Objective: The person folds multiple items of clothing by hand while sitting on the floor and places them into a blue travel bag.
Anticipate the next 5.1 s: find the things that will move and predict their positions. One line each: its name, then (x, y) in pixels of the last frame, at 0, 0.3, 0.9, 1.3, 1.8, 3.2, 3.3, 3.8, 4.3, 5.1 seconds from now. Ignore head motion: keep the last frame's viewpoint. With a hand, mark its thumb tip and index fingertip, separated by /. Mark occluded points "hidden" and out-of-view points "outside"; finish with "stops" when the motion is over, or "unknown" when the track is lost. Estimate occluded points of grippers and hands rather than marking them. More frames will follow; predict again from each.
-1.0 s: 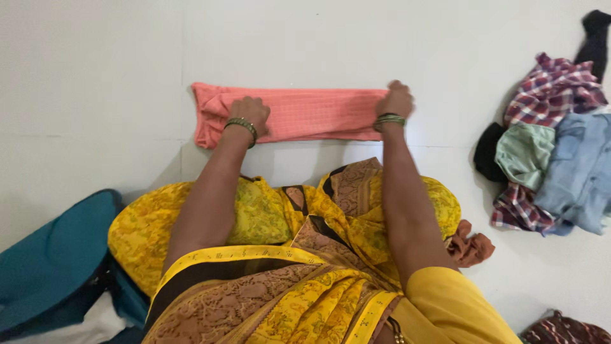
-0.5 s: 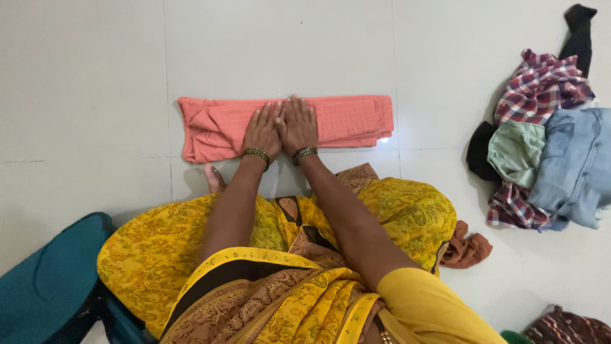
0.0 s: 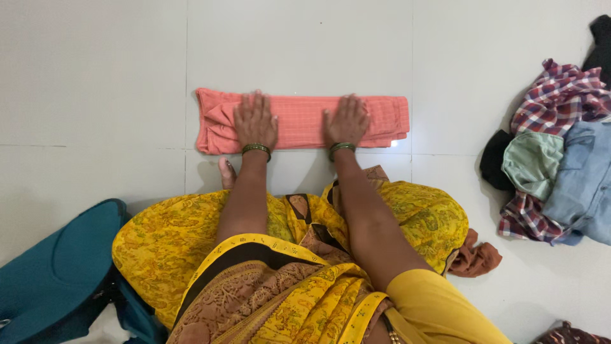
coral pink buttoned shirt: (302, 121) (302, 121) (300, 118) (301, 117) (304, 119) (312, 109) (313, 111) (262, 115) (255, 119) (327, 56)
left hand: (275, 116)/(265, 95) (256, 111)/(241, 93) (255, 111)/(241, 92) (256, 107)/(241, 88) (320, 126)/(313, 101) (210, 123)/(194, 113) (209, 121)/(190, 110) (206, 119)/(188, 110) (204, 119)/(189, 108) (209, 110)/(193, 103)
right hand: (326, 109)/(346, 96) (355, 107)/(377, 97) (284, 110)/(296, 89) (353, 98)/(375, 88) (353, 98)/(376, 89) (384, 112)/(405, 122) (388, 109)/(404, 116) (269, 133)/(267, 119) (306, 112)/(329, 105) (296, 98)/(295, 94)

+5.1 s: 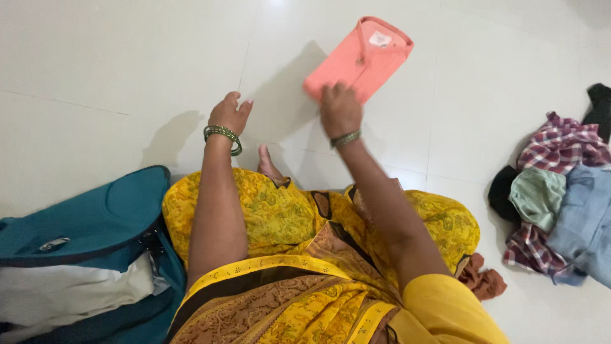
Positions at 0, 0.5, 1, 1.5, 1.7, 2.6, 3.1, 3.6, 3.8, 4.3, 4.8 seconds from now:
coral pink buttoned shirt: (360, 63) (336, 122) (335, 128) (334, 131) (335, 126) (328, 126) (330, 123) (332, 121) (330, 123) (329, 121) (330, 139)
left hand: (251, 101)/(237, 95) (259, 108)/(246, 102) (319, 130)/(310, 125) (324, 132)/(315, 121) (321, 136)/(313, 123) (339, 168)/(337, 140) (340, 165)/(334, 139) (335, 163)/(329, 134) (325, 150)/(318, 126) (317, 145)/(304, 140) (316, 127)/(324, 132)
right hand: (328, 97)/(328, 93) (328, 162)/(324, 155) (356, 127)/(363, 124) (354, 115)/(356, 109) (353, 115)/(360, 102) (313, 140)/(315, 119) (312, 133)/(316, 112) (327, 114)/(322, 100) (328, 124)/(332, 105) (337, 136)/(356, 134) (338, 140)/(340, 131)

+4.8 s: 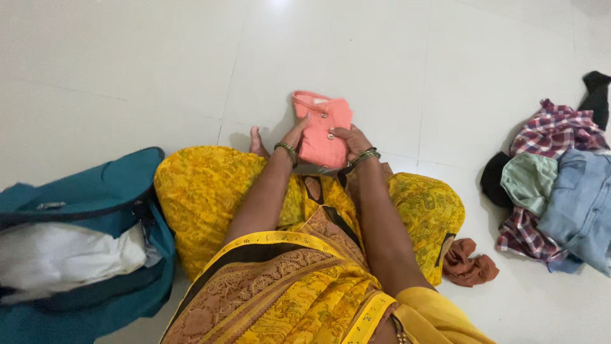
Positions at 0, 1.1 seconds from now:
coral pink buttoned shirt: (323, 130) (30, 268)
left hand: (310, 117)/(318, 124) (7, 295)/(1, 261)
right hand: (331, 130)/(332, 122) (362, 130)/(359, 128)

